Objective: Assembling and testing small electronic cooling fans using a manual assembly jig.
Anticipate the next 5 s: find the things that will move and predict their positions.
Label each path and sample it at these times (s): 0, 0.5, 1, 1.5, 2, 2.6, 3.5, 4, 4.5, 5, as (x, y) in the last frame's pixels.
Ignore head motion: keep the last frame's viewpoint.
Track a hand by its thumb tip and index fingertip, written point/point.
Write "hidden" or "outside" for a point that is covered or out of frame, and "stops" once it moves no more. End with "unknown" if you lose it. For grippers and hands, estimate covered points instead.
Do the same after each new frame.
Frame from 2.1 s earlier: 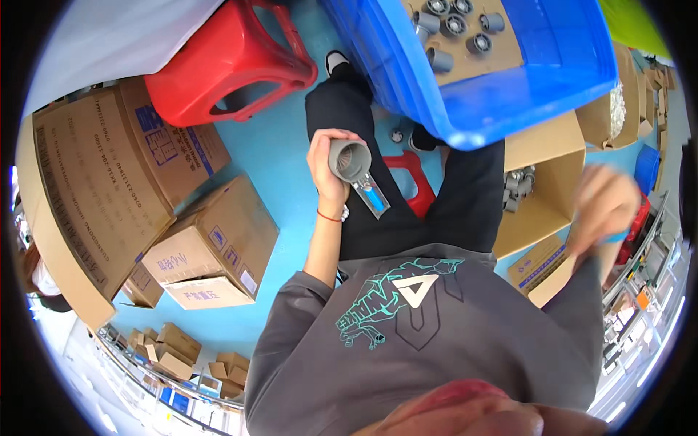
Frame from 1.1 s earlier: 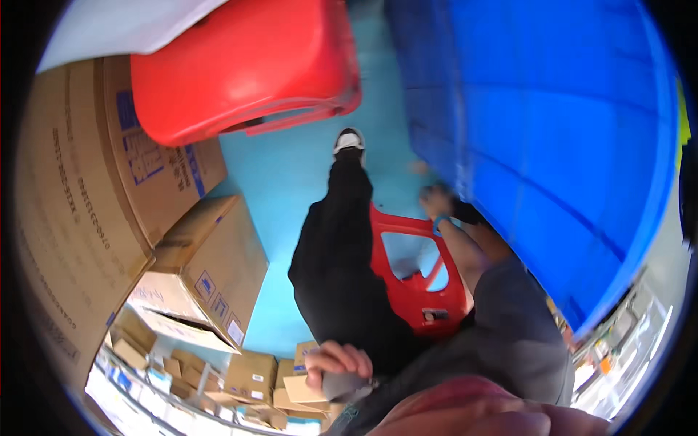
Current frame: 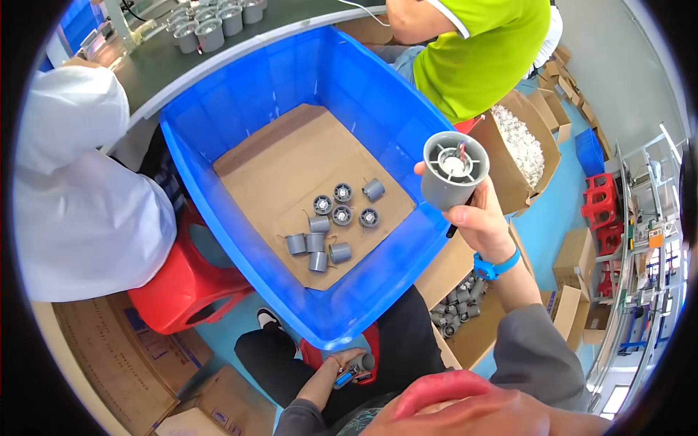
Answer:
grey fan housing with blue battery: (356, 368) (330, 363) (381, 420) (374, 423) (369, 387) (380, 386) (387, 390) (382, 398) (382, 395) (389, 401)
grey cylindrical fan motor: (453, 170) (451, 322) (396, 375) (404, 405) (400, 369) (394, 363) (388, 362) (392, 367) (392, 369) (401, 376)
black metal tweezers: (454, 227) hidden hidden hidden hidden (435, 372) (428, 374) (425, 375) (422, 359) (417, 366)
left hand: (367, 348)/(368, 360) (347, 334)/(359, 323) (383, 400)/(393, 355) (376, 394)/(404, 369) (336, 353)/(359, 348) (335, 356)/(360, 352) (328, 363)/(367, 343) (329, 376)/(369, 354) (339, 373)/(376, 352) (365, 376)/(379, 361)
right hand: (457, 212)/(444, 145) (433, 356)/(457, 293) (405, 399)/(410, 360) (427, 403)/(387, 381) (397, 397)/(411, 340) (389, 377)/(407, 352) (392, 383)/(394, 347) (391, 390)/(395, 349) (405, 379)/(393, 353) (410, 386)/(391, 366)

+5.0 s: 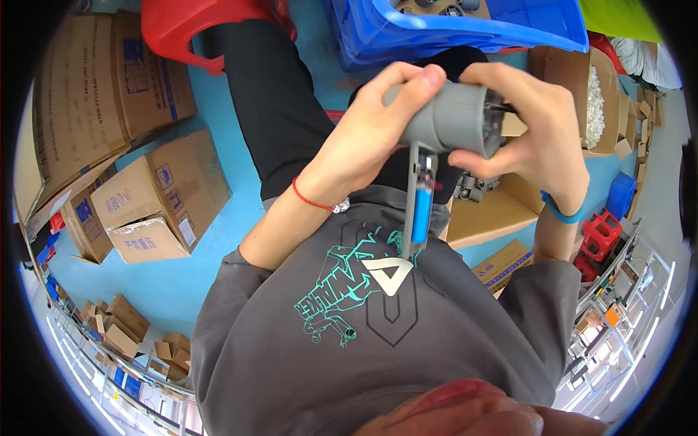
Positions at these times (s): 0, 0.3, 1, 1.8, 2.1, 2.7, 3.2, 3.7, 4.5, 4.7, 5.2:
grey fan housing with blue battery: (422, 158) (443, 188) (431, 178) (450, 160) (448, 170) (438, 177) (436, 185) (444, 165) (432, 181) (470, 190) (467, 197)
grey cylindrical fan motor: (469, 118) (489, 116) (445, 57) (439, 43) (459, 66) (448, 99) (442, 119) (429, 104) (425, 119) (446, 136) (439, 139)
black metal tweezers: (504, 108) (520, 109) (504, 176) (472, 132) (469, 144) (475, 167) (491, 189) (539, 151) (491, 196) (523, 163) (528, 169)
left hand: (434, 68)/(442, 88) (459, 101)/(469, 107) (411, 48)/(449, 42) (431, 44)/(430, 26) (437, 78)/(457, 48) (419, 80)/(447, 67) (429, 102)/(442, 86) (427, 115)/(442, 66) (415, 104)/(423, 95) (469, 164)/(470, 104) (458, 146)/(460, 111)
right hand: (463, 151)/(475, 81) (474, 165)/(470, 85) (482, 173)/(479, 133) (482, 149)/(481, 124) (475, 152)/(468, 142) (481, 172)/(470, 179) (489, 206)/(474, 205) (524, 182)/(492, 155) (458, 209)/(473, 215) (492, 171)/(491, 185) (502, 182)/(494, 193)

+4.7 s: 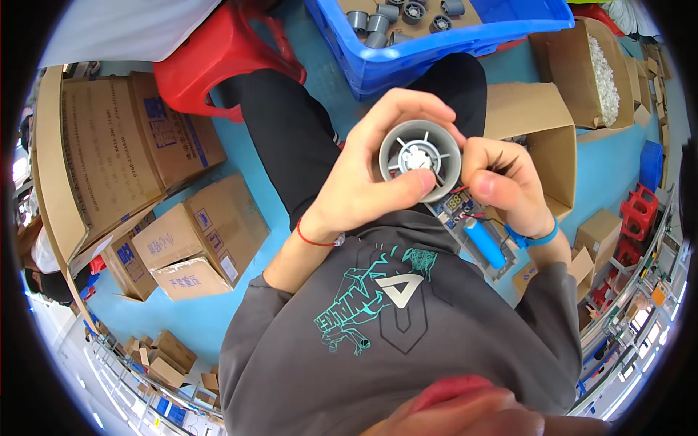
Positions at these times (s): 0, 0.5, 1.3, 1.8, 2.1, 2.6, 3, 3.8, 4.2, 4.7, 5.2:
grey fan housing with blue battery: (449, 205) (449, 212) (398, 200) (398, 198) (398, 200) (400, 199) (394, 196) (410, 180) (408, 174) (414, 173) (392, 177)
grey cylindrical fan motor: (419, 160) (414, 165) (382, 143) (392, 146) (393, 146) (395, 147) (389, 141) (387, 124) (384, 122) (390, 120) (371, 130)
black metal tweezers: (503, 168) (507, 174) (469, 188) (459, 193) (455, 192) (458, 196) (438, 185) (438, 166) (430, 160) (436, 163) hidden
left hand: (440, 183)/(441, 124) (429, 168)/(431, 133) (382, 94)/(411, 119) (399, 95)/(421, 127) (404, 97)/(425, 131) (413, 101)/(428, 135) (398, 93)/(420, 128) (372, 71)/(411, 101) (366, 72)/(404, 97) (375, 63)/(412, 93) (346, 71)/(384, 99)
right hand: (470, 183)/(476, 195) (479, 192)/(479, 203) (487, 189)/(473, 195) (474, 196)/(470, 198) (469, 196)/(471, 196) (470, 195)/(472, 201) (450, 190)/(450, 188) (442, 179)/(444, 169) (439, 175)/(443, 160) (443, 180)/(447, 164) (424, 181)/(423, 171)

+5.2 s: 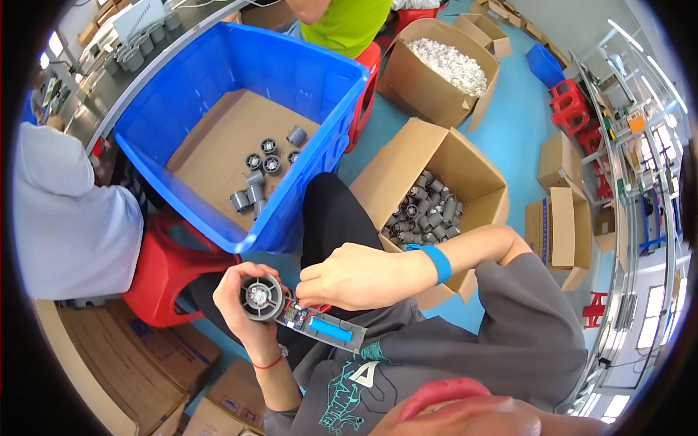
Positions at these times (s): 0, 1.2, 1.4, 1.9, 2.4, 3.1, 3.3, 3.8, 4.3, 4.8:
grey fan housing with blue battery: (292, 315) (326, 321) (311, 299) (586, 247) (546, 172) (584, 260) (575, 168) outside hidden hidden
grey cylindrical fan motor: (261, 296) (309, 290) (292, 276) hidden hidden hidden hidden hidden hidden hidden
black metal tweezers: hidden hidden (252, 276) (203, 299) (217, 308) (220, 310) (221, 312) (219, 309) stops
left hand: (224, 274)/(257, 273) (296, 258)/(293, 245) (272, 253)/(267, 262) (189, 279)/(219, 294) (198, 299)/(223, 304) (202, 300)/(228, 303) (202, 305)/(228, 306) (202, 300)/(229, 302) stops
right hand: (313, 304)/(312, 297) (286, 240)/(268, 235) (310, 264)/(302, 273) (631, 284)/(631, 250) (634, 268)/(627, 135) (580, 361)/(619, 337) (634, 261)/(638, 232) outside unknown

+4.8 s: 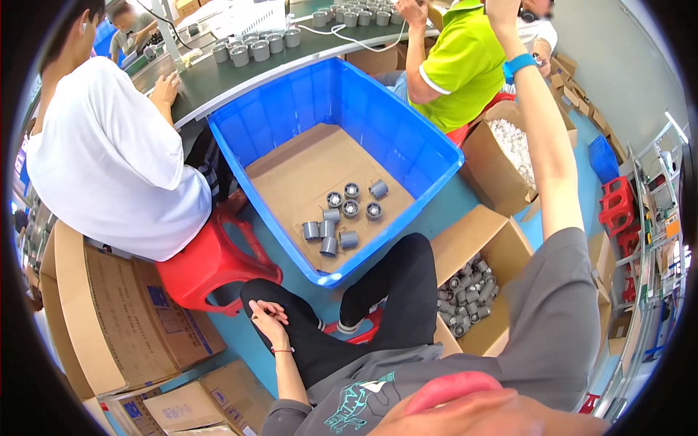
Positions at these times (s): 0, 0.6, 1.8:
grey fan housing with blue battery: hidden (612, 158) (388, 309)
left hand: (248, 302)/(272, 312) (247, 293)/(268, 309) (360, 305)/(351, 268)
right hand: outside (645, 177)/(610, 139) (385, 329)/(373, 295)

